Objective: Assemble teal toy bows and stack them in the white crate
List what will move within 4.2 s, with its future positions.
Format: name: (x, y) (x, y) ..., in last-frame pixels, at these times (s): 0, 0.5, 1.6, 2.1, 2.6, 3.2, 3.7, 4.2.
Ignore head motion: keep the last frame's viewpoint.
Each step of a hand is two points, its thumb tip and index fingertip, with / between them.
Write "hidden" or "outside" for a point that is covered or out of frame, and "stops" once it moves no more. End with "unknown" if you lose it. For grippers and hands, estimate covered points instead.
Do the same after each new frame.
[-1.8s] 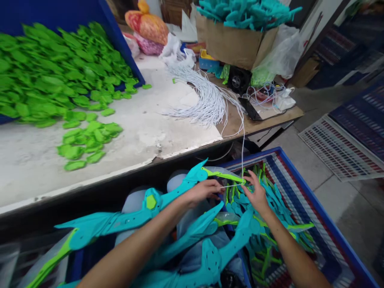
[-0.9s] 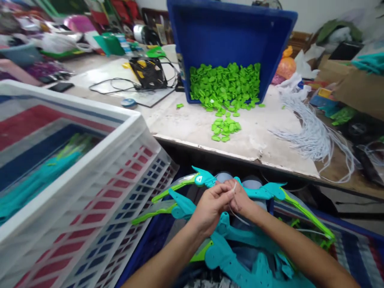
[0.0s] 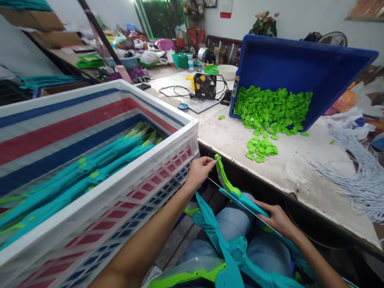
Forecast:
teal toy bow: (273, 223) (274, 226) (196, 254) (185, 245) (231, 271) (247, 286) (272, 287) outside
white bowstring: (252, 214) (252, 214) (228, 219) (219, 190) (286, 237) (302, 247) (313, 257) (320, 273)
left hand: (218, 161)/(216, 164) (217, 161)/(216, 164) (210, 171)/(208, 169) (211, 165)/(214, 169) (206, 163)/(207, 165) (207, 167)/(209, 167) (215, 171)/(216, 171) (219, 170)/(220, 172)
right hand: (258, 214)/(250, 201) (258, 215)/(250, 201) (207, 168)/(211, 173) (216, 157)/(218, 158) (210, 165)/(207, 167) (210, 166)/(204, 166) (219, 166)/(216, 170) (230, 174)/(225, 175)

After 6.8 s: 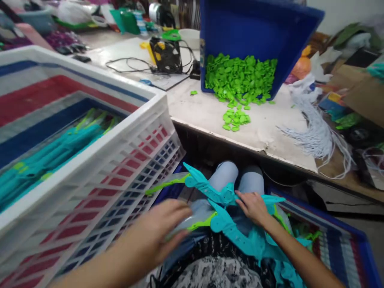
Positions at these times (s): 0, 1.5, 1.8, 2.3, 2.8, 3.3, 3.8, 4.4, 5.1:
teal toy bow: (227, 195) (241, 176) (243, 172) (242, 173) (242, 174) (240, 182) stops
teal toy bow: (257, 244) (257, 244) (257, 244) (257, 244) (257, 244) (257, 244) (244, 210) (246, 214) (245, 210)
small green plastic cap: hidden (251, 142) (257, 163) (240, 179) (240, 177) hidden hidden hidden hidden
small green plastic cap: hidden hidden hidden hidden hidden (236, 137) (244, 136) (247, 133) (251, 184)
left hand: (194, 233)/(204, 217) (236, 182)/(241, 175) (245, 172)/(242, 171) (244, 177)/(242, 173) (242, 178)/(238, 173) (236, 189)/(247, 184) (231, 221)/(234, 211) (236, 230)/(243, 212) (242, 208)/(238, 207)
right hand: (237, 198)/(235, 190) (251, 143)/(250, 142) (256, 167)/(254, 162) (242, 183)/(237, 177) (240, 178)/(245, 169) (238, 138)/(235, 136) (248, 134)/(247, 135) (244, 135)/(246, 134) (250, 188)/(246, 181)

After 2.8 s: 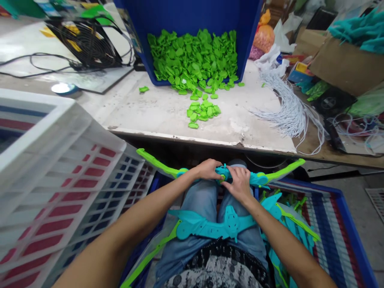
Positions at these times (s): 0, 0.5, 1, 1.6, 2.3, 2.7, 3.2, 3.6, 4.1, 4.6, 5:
teal toy bow: (223, 173) (223, 183) stops
teal toy bow: (230, 224) (230, 224) (230, 221) (230, 221) (227, 217) (230, 220) (229, 217) (229, 217) (228, 232) (220, 220) (216, 218)
small green plastic cap: hidden (205, 136) (217, 131) (219, 127) (230, 188) (230, 225) (229, 225) (229, 225) hidden hidden hidden
handful of green plastic caps: hidden hidden hidden hidden hidden hidden hidden hidden (210, 115) (205, 110) (218, 119)
left hand: (224, 179)/(219, 173) (220, 192)/(230, 183) (219, 230)/(221, 217) (226, 239)/(231, 214) (228, 214)/(225, 212) (233, 220)/(227, 218) (233, 226)/(224, 217) (231, 227)/(225, 218) (227, 241)/(226, 226) (212, 227)/(230, 222) (209, 237)/(223, 215)
right hand: (222, 179)/(226, 166) (207, 137)/(204, 134) (220, 128)/(220, 129) (216, 130)/(219, 127) (231, 193)/(225, 185) (233, 233)/(227, 225) (227, 230)/(230, 206) (226, 233)/(228, 209) (232, 237)/(229, 228) (203, 122)/(203, 112) (221, 130)/(221, 121)

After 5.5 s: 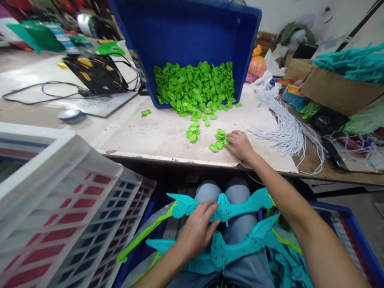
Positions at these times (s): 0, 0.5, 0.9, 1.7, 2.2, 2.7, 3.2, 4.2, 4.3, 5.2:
teal toy bow: (218, 252) (218, 252) (218, 252) (218, 252) (218, 252) (218, 252) (217, 250) (217, 260) (221, 263) (259, 264)
white bowstring: hidden hidden hidden hidden hidden hidden hidden hidden (343, 168) (352, 196)
small green plastic cap: (227, 140) (226, 208) stops
small green plastic cap: hidden hidden hidden hidden (228, 137) (225, 236) (219, 255) (218, 265) (221, 261) (221, 261)
left hand: (216, 217)/(220, 204) (223, 198)/(224, 199) (226, 204)/(225, 197) (225, 203)/(224, 198) (223, 197)/(223, 187) (216, 246)/(221, 242) (220, 259)/(222, 246) (221, 250)/(216, 237) (227, 239)/(222, 228) (319, 225)/(315, 231)
right hand: (226, 143)/(223, 139) (226, 215)/(224, 210) (225, 211)/(221, 200) (222, 211)/(221, 194) (224, 138)/(230, 135) (225, 241)/(219, 225) (218, 260)/(216, 246) (308, 194)/(303, 187) (311, 182)/(309, 172) (320, 226)/(313, 220)

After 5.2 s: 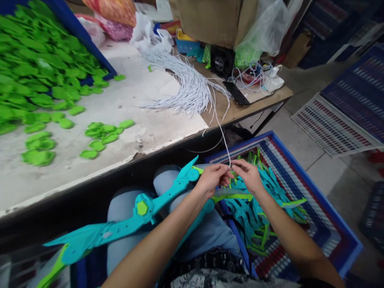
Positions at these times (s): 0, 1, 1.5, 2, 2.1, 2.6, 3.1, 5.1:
teal toy bow: (180, 238) (160, 255) (159, 255) (160, 256) (160, 253) (146, 272) stops
white bowstring: (221, 130) (236, 139) (234, 141) (194, 252) (201, 247) (206, 229) stops
white bowstring: hidden hidden hidden hidden (213, 115) (214, 108) (225, 131) (27, 271)
left hand: (231, 164)/(230, 171) (248, 203)/(250, 204) (254, 201)/(252, 204) unknown
right hand: (233, 164)/(230, 162) (256, 197)/(255, 199) (251, 201)/(250, 197) (253, 205)/(260, 186) (254, 208)/(256, 189) (204, 133)/(210, 133) (232, 169)/(234, 167) unknown

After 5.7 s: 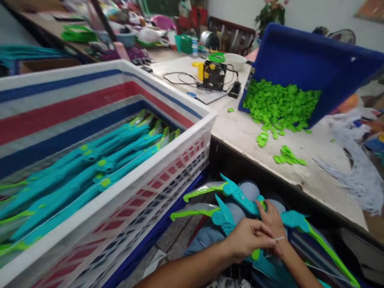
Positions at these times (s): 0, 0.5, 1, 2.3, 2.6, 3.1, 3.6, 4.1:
teal toy bow: (261, 208) (272, 210) (275, 214) (272, 224) (266, 214) (245, 194) (276, 220) (278, 221)
white bowstring: (279, 239) (273, 231) (264, 211) (256, 212) (246, 204) (276, 211) (304, 231) (307, 225)
left hand: (280, 242)/(275, 240) (236, 187)/(231, 189) (229, 154)/(226, 157) (229, 163)/(223, 160) (227, 166)/(222, 165) (229, 153)/(231, 159) (229, 157)/(225, 158) (228, 156)/(224, 159)
right hand: (262, 215)/(256, 202) (271, 212)/(263, 201) (270, 213)/(262, 204) (228, 161)/(225, 159) (224, 164)/(225, 168) (234, 153)/(232, 156) (229, 158)/(226, 160) (229, 158)/(224, 156)

